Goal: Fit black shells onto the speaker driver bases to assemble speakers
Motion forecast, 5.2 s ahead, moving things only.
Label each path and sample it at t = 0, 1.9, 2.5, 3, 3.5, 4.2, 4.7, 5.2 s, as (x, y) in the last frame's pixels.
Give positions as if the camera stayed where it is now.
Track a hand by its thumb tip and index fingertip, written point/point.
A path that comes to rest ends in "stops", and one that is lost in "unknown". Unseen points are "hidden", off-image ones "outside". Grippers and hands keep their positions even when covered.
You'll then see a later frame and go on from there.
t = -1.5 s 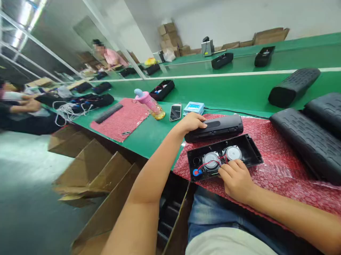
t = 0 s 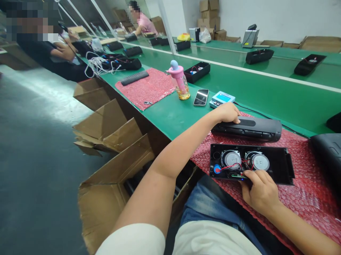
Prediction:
black speaker driver base: (248, 130) (240, 142) (238, 147) stops
black speaker driver base: (250, 164) (263, 191) stops
black patterned speaker shell: (328, 157) outside (333, 97) outside (265, 119) (228, 134) (225, 134) (226, 135)
black patterned speaker shell: hidden outside (317, 165) (201, 144) (180, 150) (180, 150) (183, 149) (184, 150)
left hand: (238, 123)/(240, 118) (229, 156)/(237, 144) (326, 151)/(280, 127) (178, 140)/(195, 127) (156, 149)/(179, 136) (161, 152)/(180, 140) (167, 152)/(180, 146) (167, 154)/(181, 148)
right hand: (244, 177)/(243, 175) (340, 172)/outside (312, 137)/(340, 92) outside/(340, 104) (280, 115)/(260, 120) (237, 153)/(230, 124) (238, 150)/(229, 124) (237, 149)/(229, 125)

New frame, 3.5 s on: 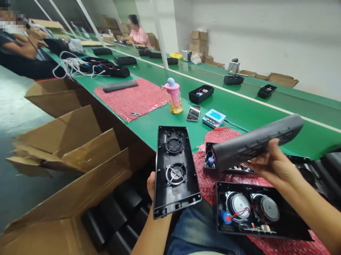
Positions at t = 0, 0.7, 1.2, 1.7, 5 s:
black speaker driver base: (261, 210) (261, 210) (261, 210) (261, 210) (247, 209)
black patterned speaker shell: (258, 142) (227, 152) (225, 152) (226, 153) (239, 154)
black patterned speaker shell: (176, 170) (175, 169) (177, 168) (178, 169) (272, 209)
left hand: (150, 170)/(175, 153) (153, 172)/(174, 157) (159, 173)/(174, 165) (158, 175)/(175, 166) (235, 242)/(244, 230)
right hand: (271, 140)/(253, 141) (233, 171)/(226, 142) (234, 168)/(225, 142) (232, 167)/(225, 143) outside/(264, 182)

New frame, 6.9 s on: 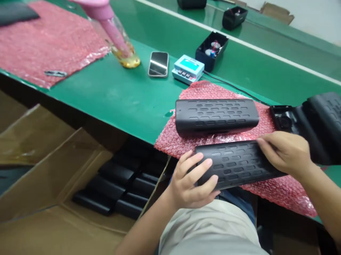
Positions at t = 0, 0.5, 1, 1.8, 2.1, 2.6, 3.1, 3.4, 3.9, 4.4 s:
black speaker driver base: (216, 129) (216, 129) (226, 125) (213, 117) (213, 119) (215, 123) (219, 121) (216, 113) (213, 108) (214, 108)
black speaker driver base: (242, 181) (247, 178) (247, 178) (247, 178) (247, 178) (247, 178) (244, 179) (236, 175) (231, 165) (231, 166)
black patterned speaker shell: (217, 113) (217, 113) (227, 113) (215, 104) (216, 107) (219, 111) (222, 109) (217, 100) (214, 97) (215, 97)
black patterned speaker shell: (241, 163) (249, 162) (249, 162) (249, 162) (249, 162) (249, 162) (247, 163) (238, 159) (232, 149) (233, 149)
left hand: (217, 198)/(220, 186) (214, 119)/(214, 96) (212, 130)/(215, 96) (211, 112)/(215, 93) (211, 115)/(215, 97) (215, 126)/(215, 101) (209, 127)/(214, 98) (210, 111)/(214, 97) (210, 106)/(213, 99) (211, 107)/(213, 97)
right hand: (261, 143)/(260, 147) (252, 92)/(242, 76) (236, 72)/(229, 66) (225, 112)/(211, 90) (225, 114)/(213, 95) (227, 124)/(218, 101) (264, 160)/(250, 149) (267, 171)/(250, 150) (254, 159)/(242, 135) (253, 160)/(242, 137)

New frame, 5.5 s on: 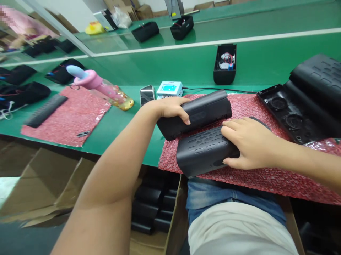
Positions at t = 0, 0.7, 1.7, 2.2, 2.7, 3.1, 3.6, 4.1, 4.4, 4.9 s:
right hand: (225, 158)/(226, 141) (217, 156)/(209, 135) stops

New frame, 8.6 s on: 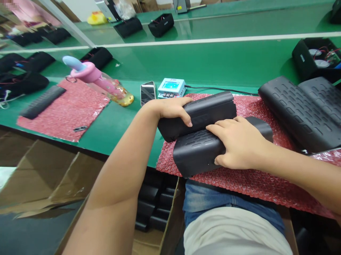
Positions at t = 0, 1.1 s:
black speaker driver base: (199, 119) (215, 134)
black speaker driver base: (222, 159) (232, 176)
black patterned speaker shell: (198, 108) (211, 121)
black patterned speaker shell: (221, 145) (230, 160)
left hand: (192, 123)/(198, 108) (211, 149)/(214, 129)
right hand: (217, 154)/(210, 133) (245, 172)/(220, 158)

